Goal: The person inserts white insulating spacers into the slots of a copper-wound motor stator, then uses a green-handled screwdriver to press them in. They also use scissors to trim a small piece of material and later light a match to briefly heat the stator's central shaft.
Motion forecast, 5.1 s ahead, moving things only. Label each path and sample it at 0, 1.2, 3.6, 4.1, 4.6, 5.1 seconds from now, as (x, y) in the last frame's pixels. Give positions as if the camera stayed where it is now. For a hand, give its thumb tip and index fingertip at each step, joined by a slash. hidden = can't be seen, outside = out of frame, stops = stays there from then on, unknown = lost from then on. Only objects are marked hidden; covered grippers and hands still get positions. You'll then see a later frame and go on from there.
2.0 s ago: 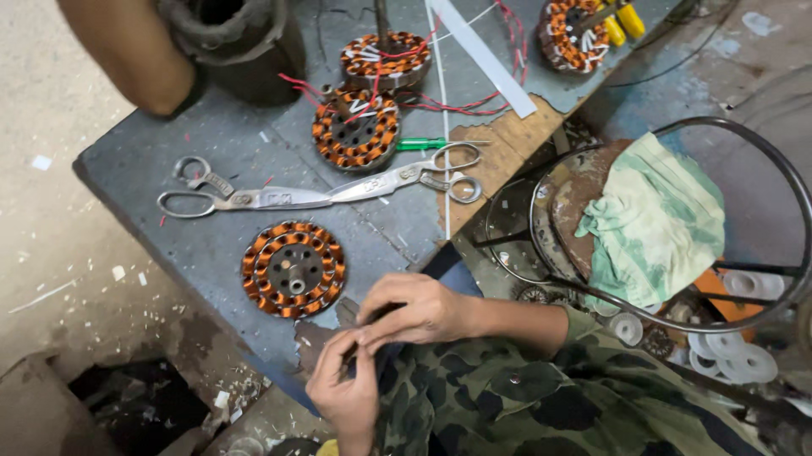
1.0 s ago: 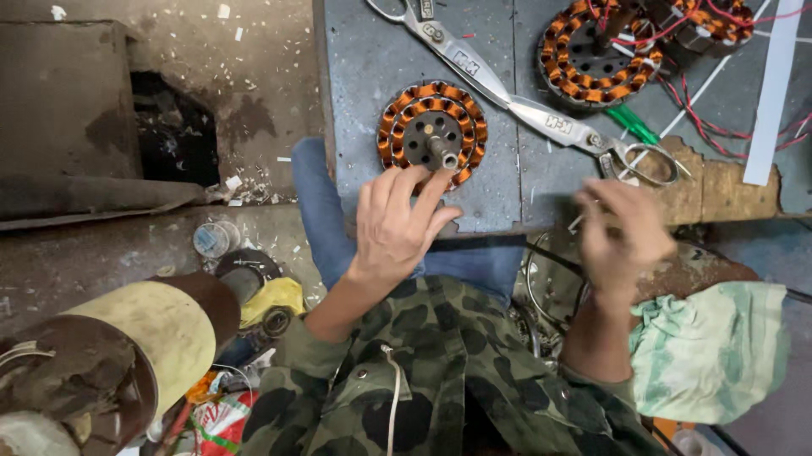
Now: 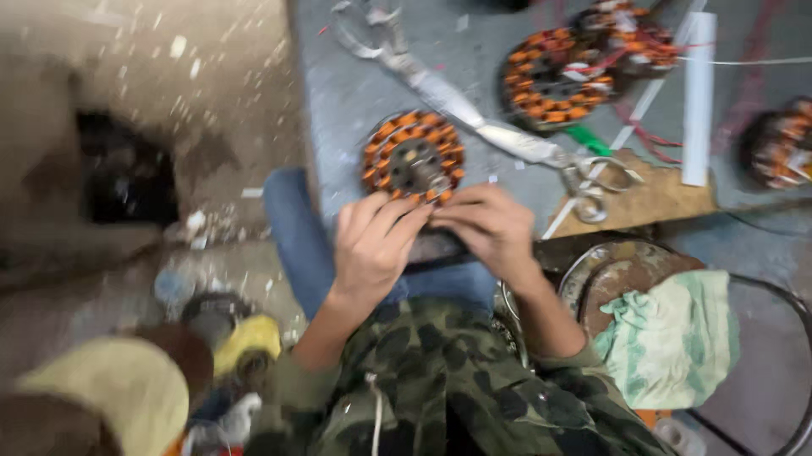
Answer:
copper-wound stator with red wires: (631, 44) (631, 44) hidden (689, 52) (695, 59) (695, 59)
yellow and white matchbox: hidden hidden hidden (605, 43) (599, 28) (557, 120)
left hand: (414, 228)/(424, 205) (382, 203)/(383, 193) (475, 320)/(517, 311) (420, 276)/(437, 268) (429, 278)/(448, 268) (430, 287)/(450, 275)

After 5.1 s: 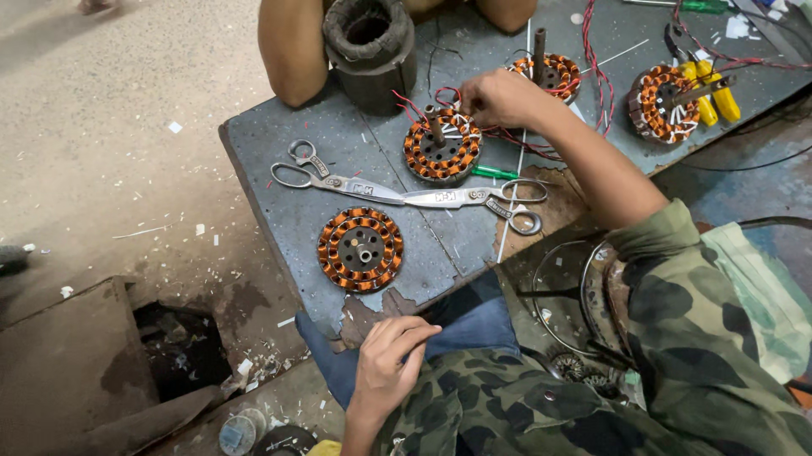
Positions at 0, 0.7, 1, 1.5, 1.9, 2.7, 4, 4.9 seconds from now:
yellow and white matchbox: (461, 176) (453, 304) (434, 333) (423, 318) (410, 330) (390, 339) (406, 334) (304, 223)
wooden matchstick: hidden hidden hidden hidden hidden (442, 318) (440, 329) (450, 272)
left hand: (423, 345)/(432, 328) (439, 330)/(431, 295) (428, 332)/(425, 320) (418, 326)/(412, 317) (414, 340)/(394, 317) (377, 339)/(394, 325) (430, 348)/(412, 326) (321, 214)/(294, 211)
right hand: (469, 123)/(462, 109) (466, 321)/(475, 285) (450, 363)/(452, 324) (446, 319)/(455, 291) (435, 327)/(431, 319) (453, 322)/(458, 310) (457, 338)/(453, 331) (464, 267)/(457, 261)

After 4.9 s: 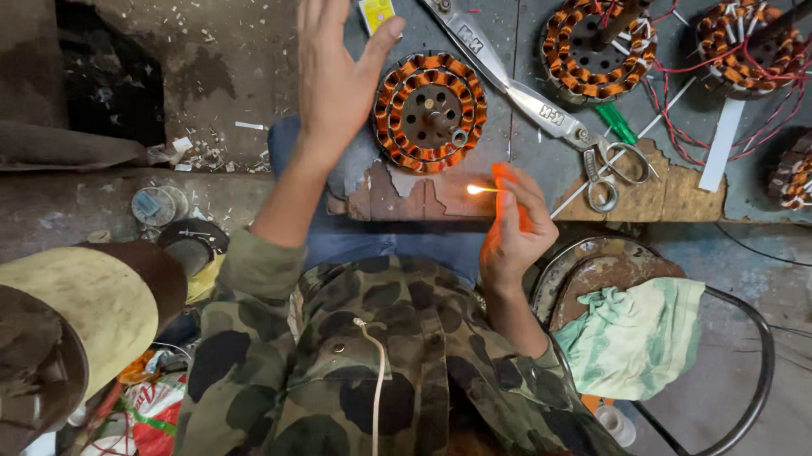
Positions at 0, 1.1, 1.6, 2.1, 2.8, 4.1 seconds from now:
wooden matchstick: (486, 190) (478, 190) (472, 202) (466, 207) (464, 205) (458, 195)
left hand: (393, 21)/outside (422, 73)/(420, 49) (426, 85)/(428, 57) stops
right hand: (504, 194)/(503, 183) (488, 196)/(492, 187) (482, 204)/(487, 196) (481, 204)/(486, 196) (477, 203)/(483, 194) (473, 202)/(476, 191)

